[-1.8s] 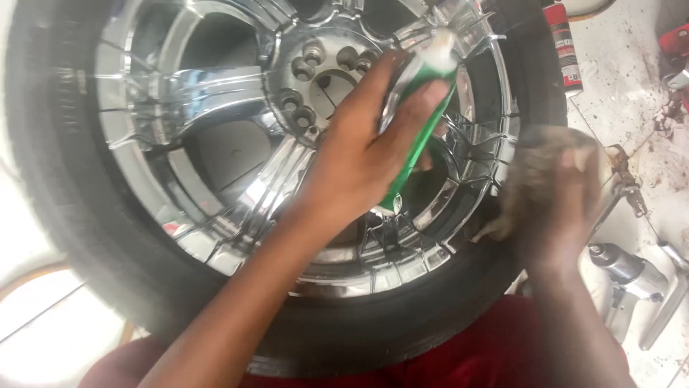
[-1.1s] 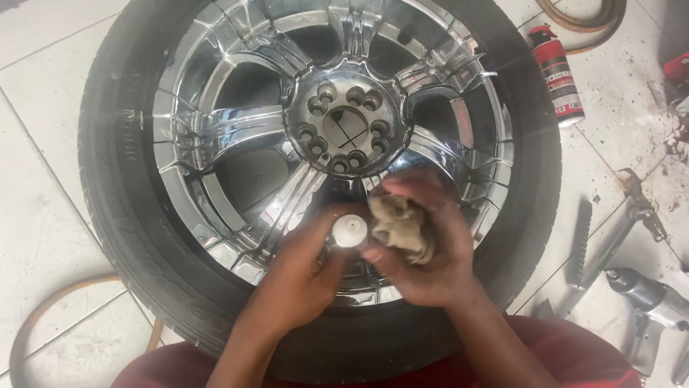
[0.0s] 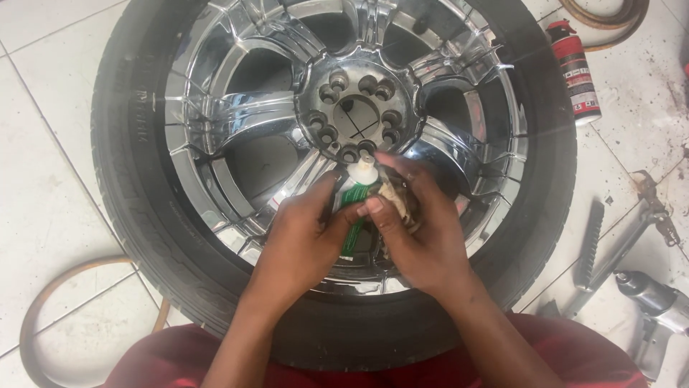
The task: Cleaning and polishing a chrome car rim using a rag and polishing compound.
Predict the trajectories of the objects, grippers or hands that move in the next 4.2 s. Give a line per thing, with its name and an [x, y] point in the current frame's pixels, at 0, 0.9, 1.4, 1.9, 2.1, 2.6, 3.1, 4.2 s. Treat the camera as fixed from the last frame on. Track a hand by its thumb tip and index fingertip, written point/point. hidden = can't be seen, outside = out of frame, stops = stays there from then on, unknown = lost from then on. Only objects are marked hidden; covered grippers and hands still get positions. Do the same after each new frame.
green and black polish tube: [355, 199] [365, 214] [368, 216] [368, 215] [365, 213] [251, 162] [247, 146] [264, 149]
dirty beige rag: [396, 202] [415, 222] [416, 225] [420, 226] [421, 221] [395, 235] hidden hidden
left hand: [359, 208]/[353, 187] [369, 224]/[363, 196] [367, 230]/[366, 199] [369, 230]/[368, 197] [372, 227]/[366, 199] [277, 167]/[266, 137] [266, 147]/[251, 116] [290, 161]/[275, 134]
right hand: [373, 203]/[380, 157] [375, 220]/[398, 177] [380, 222]/[395, 181] [381, 223]/[390, 186] [388, 225]/[390, 195] [392, 233]/[366, 190] [375, 283]/[319, 259] [380, 288]/[351, 277]

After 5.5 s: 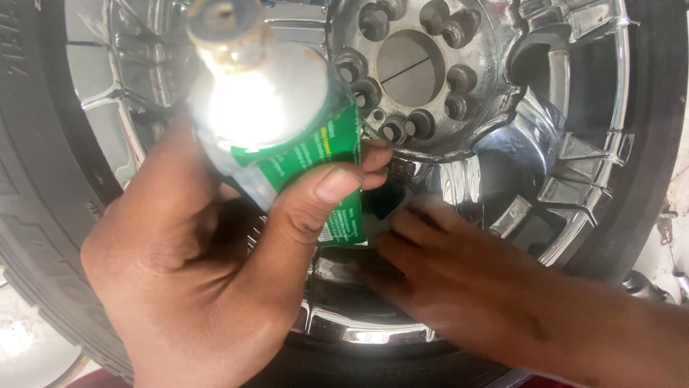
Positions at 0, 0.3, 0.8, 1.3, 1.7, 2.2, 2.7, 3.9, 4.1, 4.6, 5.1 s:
green and black polish tube: [282, 135] [290, 133] [299, 137] [307, 140] [293, 140] [293, 143] [292, 141] [309, 133] [278, 133] [294, 136] [280, 133]
dirty beige rag: hidden hidden hidden hidden hidden hidden [328, 269] hidden hidden [336, 287] [313, 270]
left hand: [342, 174]/[295, 76] [346, 171]/[299, 68] [351, 175]/[305, 65] [356, 174]/[299, 61] [343, 171]/[284, 52] [348, 178]/[292, 72] [350, 177]/[294, 72] [350, 173]/[313, 104] [329, 174]/[285, 106] [335, 165]/[291, 107] [333, 145]/[280, 68]
right hand: [408, 307]/[363, 281] [408, 311]/[361, 275] [425, 326]/[378, 286] [426, 313]/[376, 296] [419, 310]/[372, 283] [429, 311]/[377, 300] [371, 306]/[315, 290] [427, 293]/[372, 266] [411, 285]/[391, 224] [348, 287]/[320, 267] [344, 277]/[320, 271]

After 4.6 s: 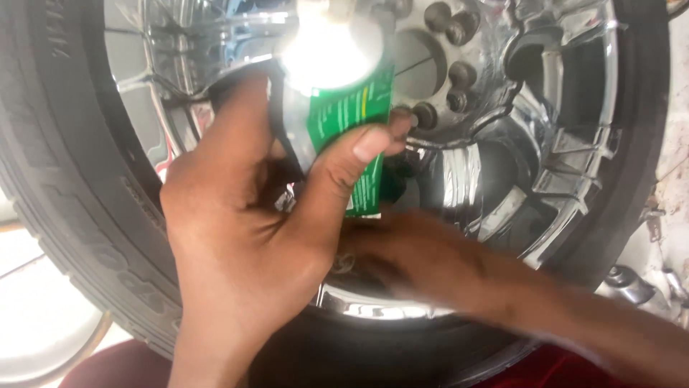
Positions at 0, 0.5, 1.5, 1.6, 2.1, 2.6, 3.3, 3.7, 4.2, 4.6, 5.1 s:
green and black polish tube: [336, 97] [323, 94] [323, 80] [337, 79] [325, 87] [334, 83] [341, 90] [337, 86] [345, 76] [315, 76] [312, 66]
dirty beige rag: [344, 264] [322, 247] [316, 254] [325, 259] [335, 252] [336, 249] [331, 259] [330, 249] [345, 247] [335, 253] [329, 249]
left hand: [371, 127]/[335, 70] [372, 108]/[330, 31] [367, 83]/[319, 38] [375, 69]/[323, 33] [353, 80]/[331, 43] [372, 63]/[354, 32] [385, 87]/[352, 33] [377, 92]/[346, 27] [389, 99]/[346, 20] [347, 102]/[311, 30] [371, 84]/[309, 13]
right hand: [356, 264]/[329, 244] [352, 255]/[329, 249] [372, 271]/[329, 258] [368, 277]/[327, 261] [404, 270]/[319, 246] [410, 273]/[317, 254] [387, 269]/[333, 257] [375, 267]/[336, 248] [403, 270]/[349, 249] [383, 272]/[340, 255] [381, 271]/[340, 256]

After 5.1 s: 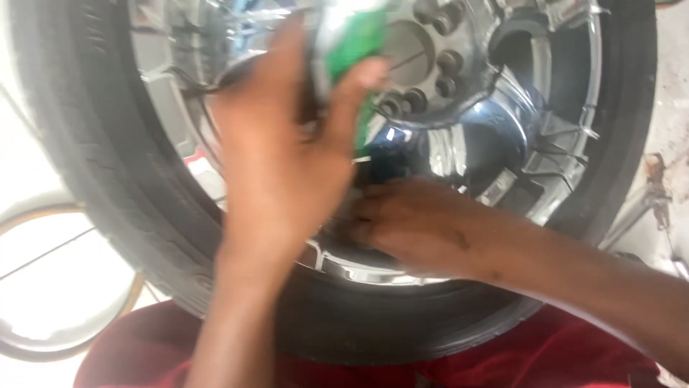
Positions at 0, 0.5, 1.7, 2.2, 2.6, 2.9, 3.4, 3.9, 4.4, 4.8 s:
green and black polish tube: [347, 48] [365, 46] [383, 61] [391, 66] [397, 81] [379, 87] [413, 88] [414, 90] [422, 77] [422, 79]
dirty beige rag: [344, 228] [371, 239] [339, 243] hidden hidden hidden [410, 234] [413, 246] [415, 257] [418, 266]
left hand: [388, 60]/[346, 12] [387, 70]/[360, 32] [410, 80]/[367, 33] [406, 90]/[367, 49] [408, 113]/[375, 78] [399, 108]/[367, 82] [408, 118]/[380, 76] [416, 117]/[379, 79] [415, 112]/[388, 78] [409, 118]/[388, 84]
right hand: [391, 246]/[354, 236] [386, 244]/[352, 238] [365, 255]/[333, 243] [368, 256]/[339, 238] [379, 248]/[355, 231] [398, 265]/[365, 247] [415, 245]/[400, 225] [423, 267]/[386, 243] [425, 268]/[389, 238] [453, 256]/[400, 246]

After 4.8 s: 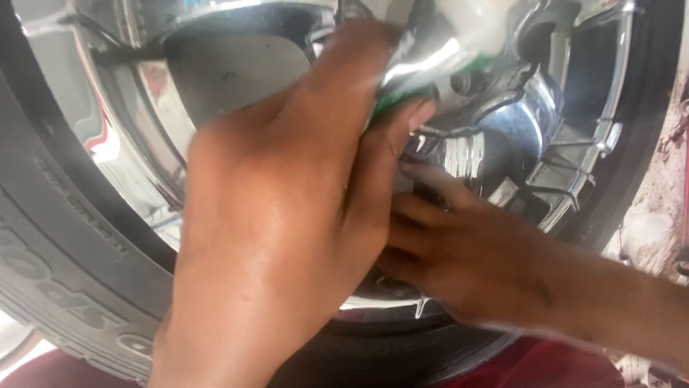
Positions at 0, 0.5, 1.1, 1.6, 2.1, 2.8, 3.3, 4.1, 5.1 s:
green and black polish tube: [433, 54] [418, 65] [417, 69] [426, 56] [460, 40] [344, 158] [410, 207] [435, 244] [429, 235]
dirty beige rag: [388, 285] [385, 283] [392, 288] [393, 283] [438, 279] [511, 273] [555, 247] [568, 315] [552, 326]
left hand: [403, 114]/[379, 57] [407, 110]/[373, 50] [409, 112]/[379, 33] [405, 113]/[375, 33] [423, 108]/[390, 47] [380, 176]/[344, 121] [388, 224]/[403, 177] [402, 259]/[431, 225] [395, 248]/[423, 208]
right hand: [428, 273]/[368, 260] [419, 272]/[361, 257] [421, 286]/[363, 269] [408, 278]/[363, 265] [391, 281]/[351, 272] [501, 274]/[481, 238] [537, 212]/[565, 166] [474, 284]/[547, 243] [465, 282]/[517, 244]

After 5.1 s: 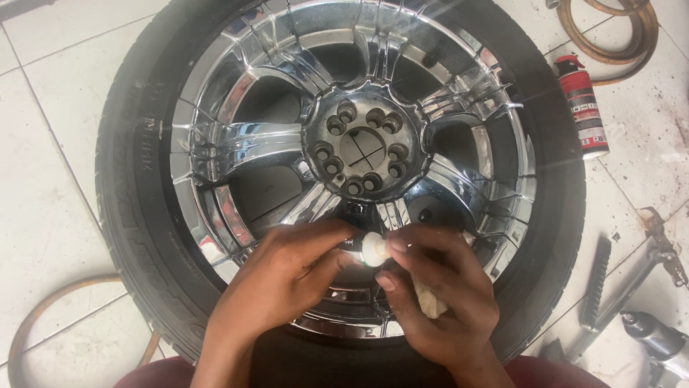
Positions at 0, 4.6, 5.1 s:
green and black polish tube: [363, 249] [322, 209] [324, 207]
left hand: [343, 258]/[355, 233] [312, 198]/[320, 191] [321, 203]/[325, 186]

